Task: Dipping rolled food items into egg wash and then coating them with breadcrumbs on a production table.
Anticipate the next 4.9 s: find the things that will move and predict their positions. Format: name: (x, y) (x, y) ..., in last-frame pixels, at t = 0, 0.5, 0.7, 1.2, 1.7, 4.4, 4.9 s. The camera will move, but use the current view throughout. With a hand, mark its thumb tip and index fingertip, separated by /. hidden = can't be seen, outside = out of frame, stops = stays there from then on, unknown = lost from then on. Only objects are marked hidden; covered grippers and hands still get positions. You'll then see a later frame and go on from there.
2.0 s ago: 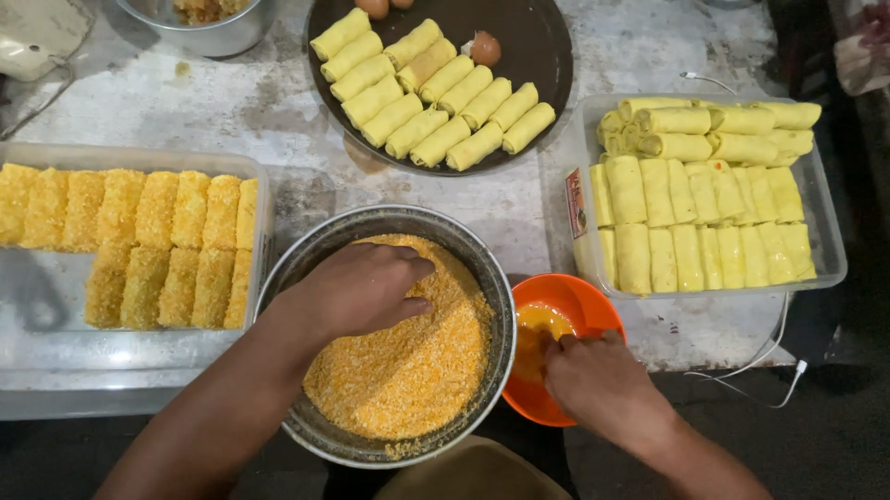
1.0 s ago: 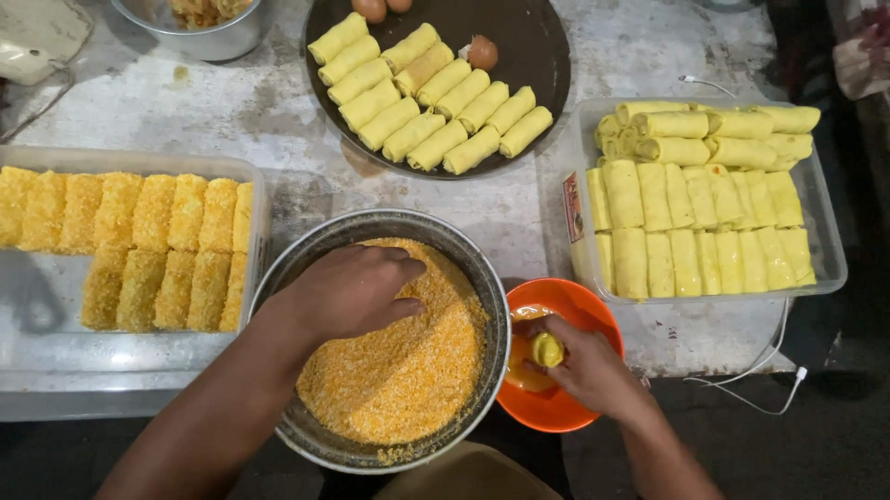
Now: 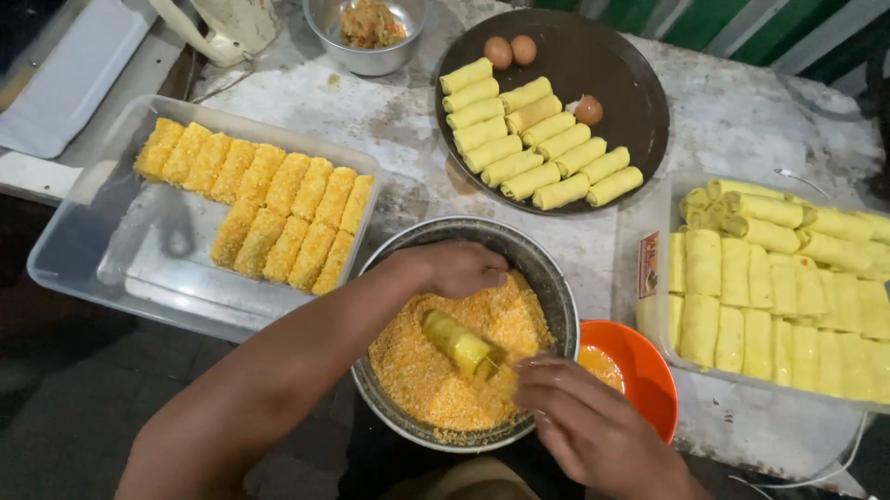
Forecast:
yellow rolled pancake: (463, 346) (240, 221) stops
yellow rolled pancake: hidden hidden hidden hidden hidden (588, 369) (592, 393)
left hand: (510, 276)/(508, 271) (531, 309)/(530, 312) (515, 344)/(528, 339) (501, 357)/(495, 298) (496, 333)/(495, 255) (352, 189)/(320, 123) (558, 320)/(565, 290)
right hand: (541, 410)/(516, 394) (617, 411)/(601, 402) (619, 415)/(605, 407) (794, 398)/(781, 393) (798, 319)/(808, 280) (585, 381)/(598, 345) (582, 393)/(580, 359)

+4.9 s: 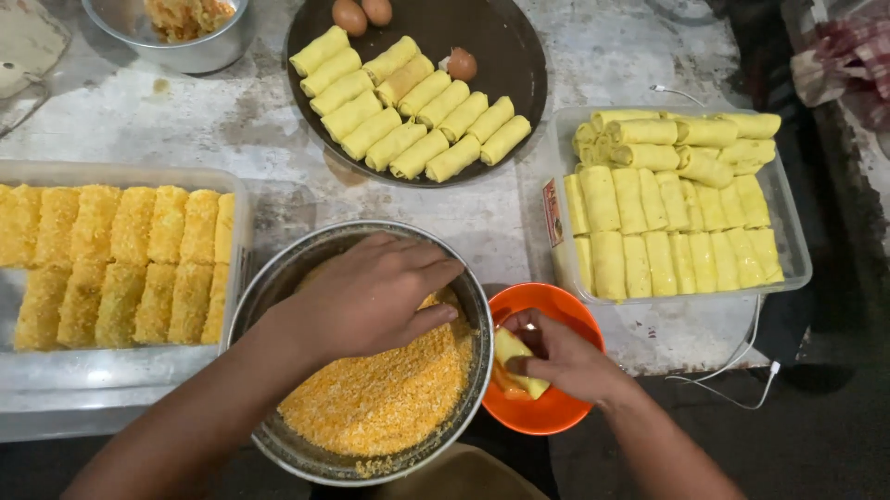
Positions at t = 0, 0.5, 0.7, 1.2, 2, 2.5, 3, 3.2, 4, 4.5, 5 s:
yellow rolled pancake: (519, 361) (519, 348) (519, 349) (521, 346) (519, 345) (519, 347) (514, 349) (510, 350) (509, 361) (518, 347) (516, 342)
left hand: (453, 313)/(457, 275) (434, 303)/(435, 292) (433, 302)/(432, 289) (431, 305)/(436, 287) (429, 304)/(430, 286) (427, 298)/(420, 290) (430, 304)/(432, 283) (430, 305)/(434, 284) (424, 305)/(428, 285) (425, 305)/(430, 283) (421, 296)/(420, 288)
right hand: (509, 365)/(502, 329) (517, 384)/(508, 334) (519, 371)/(515, 336) (538, 387)/(532, 333) (542, 357)/(536, 328) (543, 340)/(535, 333) (508, 369)/(520, 324) (510, 369)/(505, 326) (509, 368)/(502, 332) (528, 357)/(532, 338) (514, 367)/(525, 331)

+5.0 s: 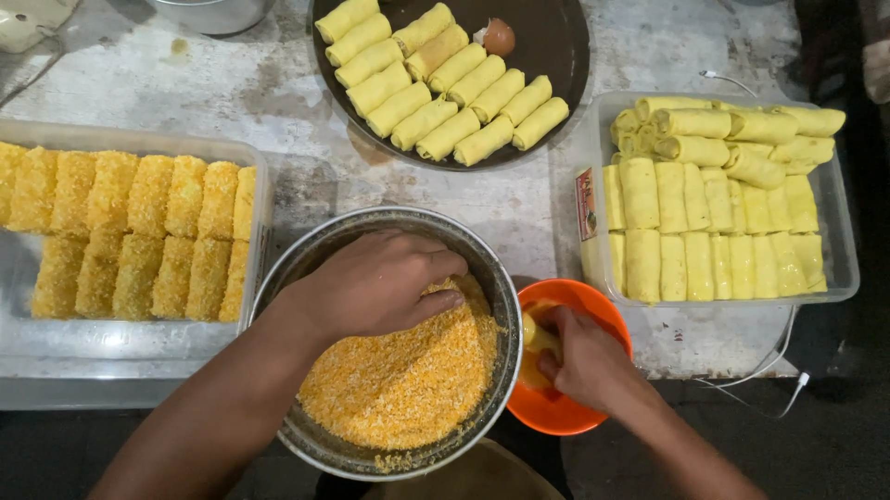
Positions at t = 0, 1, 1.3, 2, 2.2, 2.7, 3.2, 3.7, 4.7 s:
yellow rolled pancake: (538, 337) (533, 363) (533, 369) (531, 382) (548, 364) (534, 360) (581, 348) (562, 326) (406, 311)
left hand: (452, 293)/(450, 283) (454, 301)/(457, 275) (453, 303)/(462, 277) (451, 302)/(457, 275) (448, 291)/(451, 275) (447, 297)/(454, 270) (440, 298)/(444, 272) (333, 334)/(344, 335) (389, 378)/(347, 305)
right hand: (535, 364)/(547, 327) (523, 370)/(522, 326) (549, 378)/(529, 331) (530, 369)/(548, 390) (559, 355)/(532, 352) (525, 384)/(511, 342) (596, 369)/(591, 324) (560, 357)/(571, 329) (558, 364)/(552, 354)

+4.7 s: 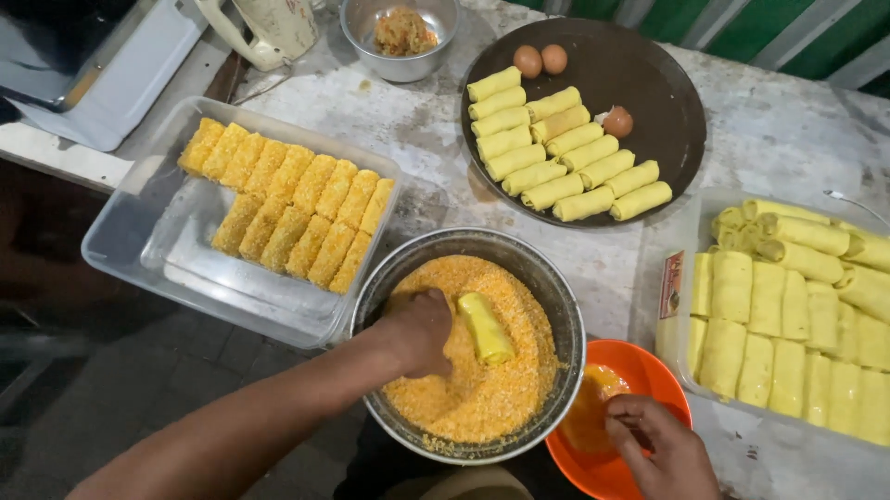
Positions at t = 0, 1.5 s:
left hand: (454, 379)/(436, 308) (467, 365)/(510, 351)
right hand: (612, 427)/(609, 415) (831, 404)/(828, 392)

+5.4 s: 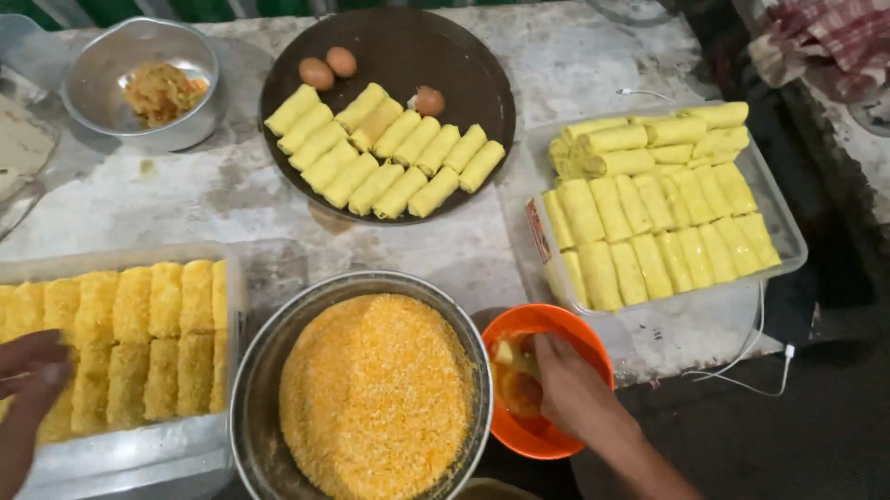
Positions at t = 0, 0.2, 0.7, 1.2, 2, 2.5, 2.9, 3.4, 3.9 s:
yellow rolled pancake: (509, 354) (508, 375) (526, 355) (507, 375) (560, 379) (556, 375) (571, 368) (563, 353) (390, 397)
left hand: (60, 362)/(61, 336) (334, 425)/(341, 360) (426, 348)/(412, 346) (419, 345)/(407, 337) (407, 347)/(406, 336) (404, 345)/(400, 335) (404, 343)/(398, 332) (373, 340)/(404, 304) (416, 331)/(411, 318)
right hand: (545, 384)/(533, 358) (515, 386)/(541, 379) (551, 387)/(540, 345) (520, 391)/(512, 360) (565, 383)/(533, 360) (524, 399)/(521, 385) (564, 375)/(561, 350) (554, 373)/(562, 353) (566, 424)/(568, 423)

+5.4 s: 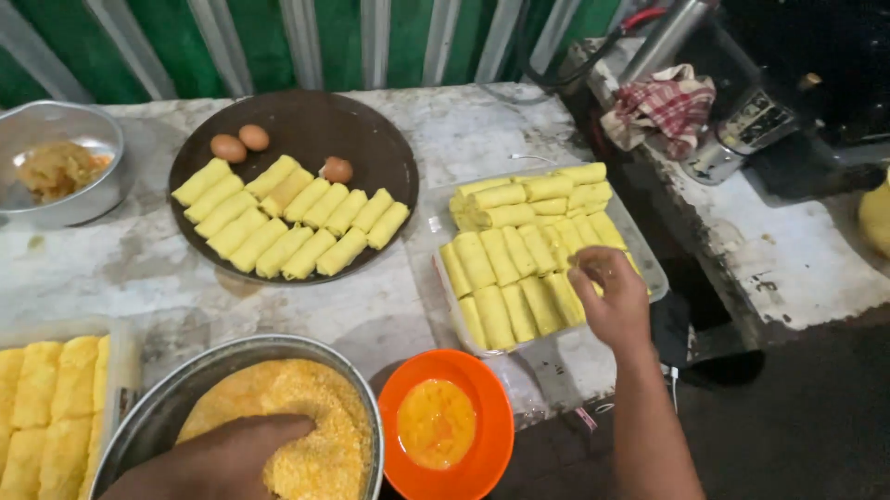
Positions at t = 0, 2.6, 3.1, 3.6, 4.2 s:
yellow rolled pancake: (548, 186) (442, 399) (417, 414) (422, 412) (427, 406)
right hand: (576, 271)/(579, 261) (440, 415)/(436, 376) (420, 432)/(422, 398) (443, 422)/(434, 394) (455, 424)/(434, 390)

